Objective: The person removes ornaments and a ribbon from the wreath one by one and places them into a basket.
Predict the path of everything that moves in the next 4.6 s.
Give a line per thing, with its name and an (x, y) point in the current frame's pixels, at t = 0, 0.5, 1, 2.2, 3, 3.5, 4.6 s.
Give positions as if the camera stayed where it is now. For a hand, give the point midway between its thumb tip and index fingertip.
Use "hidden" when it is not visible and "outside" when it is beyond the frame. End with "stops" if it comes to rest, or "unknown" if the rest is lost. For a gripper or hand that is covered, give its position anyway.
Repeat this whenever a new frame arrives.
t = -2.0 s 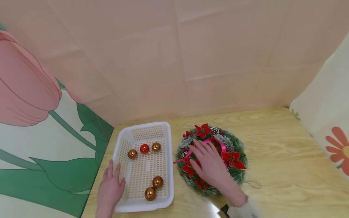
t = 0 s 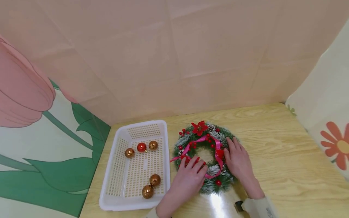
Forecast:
pink ribbon: (214, 140) (215, 140) (206, 151) (149, 146) (99, 172) (91, 176) (152, 162)
left hand: (213, 173) (212, 173) (194, 161) (104, 149) (30, 172) (18, 175) (147, 158)

